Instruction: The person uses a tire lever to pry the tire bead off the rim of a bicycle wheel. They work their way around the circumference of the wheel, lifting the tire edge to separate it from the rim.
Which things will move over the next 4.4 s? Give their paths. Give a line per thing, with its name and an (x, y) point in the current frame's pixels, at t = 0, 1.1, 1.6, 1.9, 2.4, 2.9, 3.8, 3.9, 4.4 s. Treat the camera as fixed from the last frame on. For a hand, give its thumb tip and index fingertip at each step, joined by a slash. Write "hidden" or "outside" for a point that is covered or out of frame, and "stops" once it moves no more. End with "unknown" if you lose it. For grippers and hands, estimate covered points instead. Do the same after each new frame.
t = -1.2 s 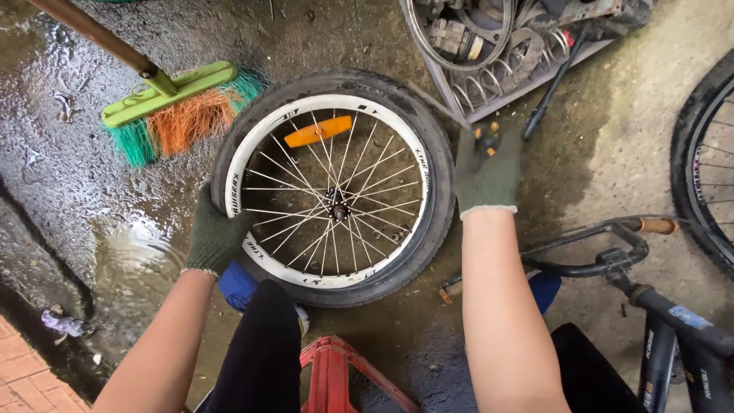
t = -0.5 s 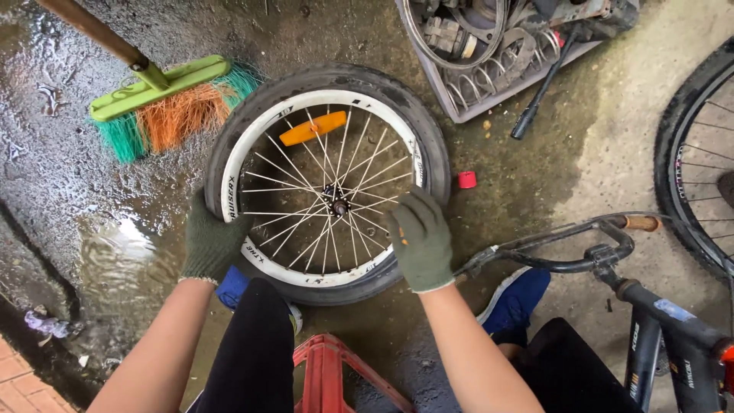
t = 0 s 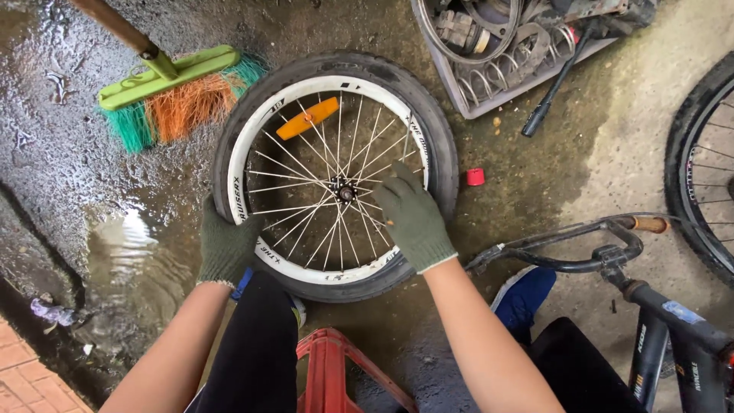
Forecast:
screwdriver with black and orange handle (tire lever): (401, 206) (407, 190) (461, 135) (447, 144) (425, 168) (445, 125) (447, 140) (447, 140) (463, 155)
left hand: (268, 215)/(230, 199) (264, 214)/(224, 193) (262, 206)/(225, 186) (259, 209)/(225, 191) (259, 201)/(222, 183) (251, 204)/(219, 173) (282, 173)/(225, 104) (297, 157)/(248, 79) (313, 117)/(279, 87)
right hand: (378, 191)/(385, 183) (382, 182)/(378, 178) (445, 134)/(443, 132) (425, 140)/(422, 129) (408, 154)/(411, 153) (439, 79)/(427, 78) (447, 102)/(452, 130) (446, 105)/(452, 131) (476, 130)/(463, 156)

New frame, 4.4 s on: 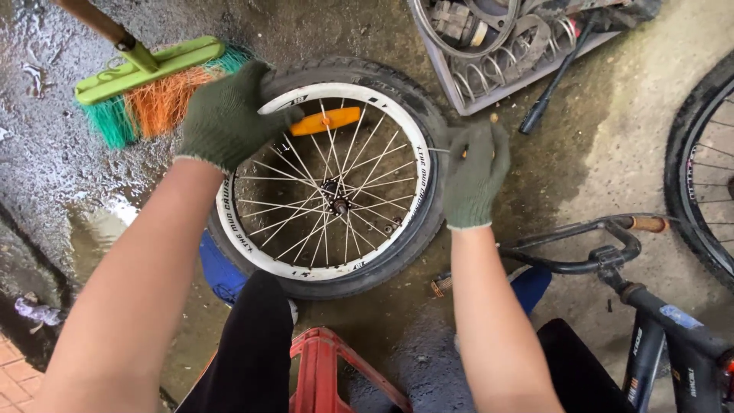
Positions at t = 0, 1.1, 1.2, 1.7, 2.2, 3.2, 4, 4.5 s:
white-rimmed bicycle wheel with black tire and orange reflector: (328, 179) (325, 189) (327, 191) (326, 192) (329, 191) (342, 183) (348, 187) (350, 187)
screwdriver with black and orange handle (tire lever): (463, 153) (468, 131) (468, 133) (461, 124) (435, 100) (486, 135) (498, 144) (500, 136)
left hand: (305, 111)/(270, 79) (274, 135)/(256, 107) (269, 145)/(250, 108) (268, 161)/(248, 132) (269, 167)/(258, 140) (266, 179)/(245, 150) (265, 178)/(245, 145) (264, 169)/(245, 141)
right hand: (477, 127)/(463, 154) (504, 104)/(497, 116) (504, 105)/(498, 117) (497, 80)/(483, 100) (420, 39)/(421, 66) (531, 101)/(513, 133) (579, 123)/(555, 159) (572, 117)/(557, 124)

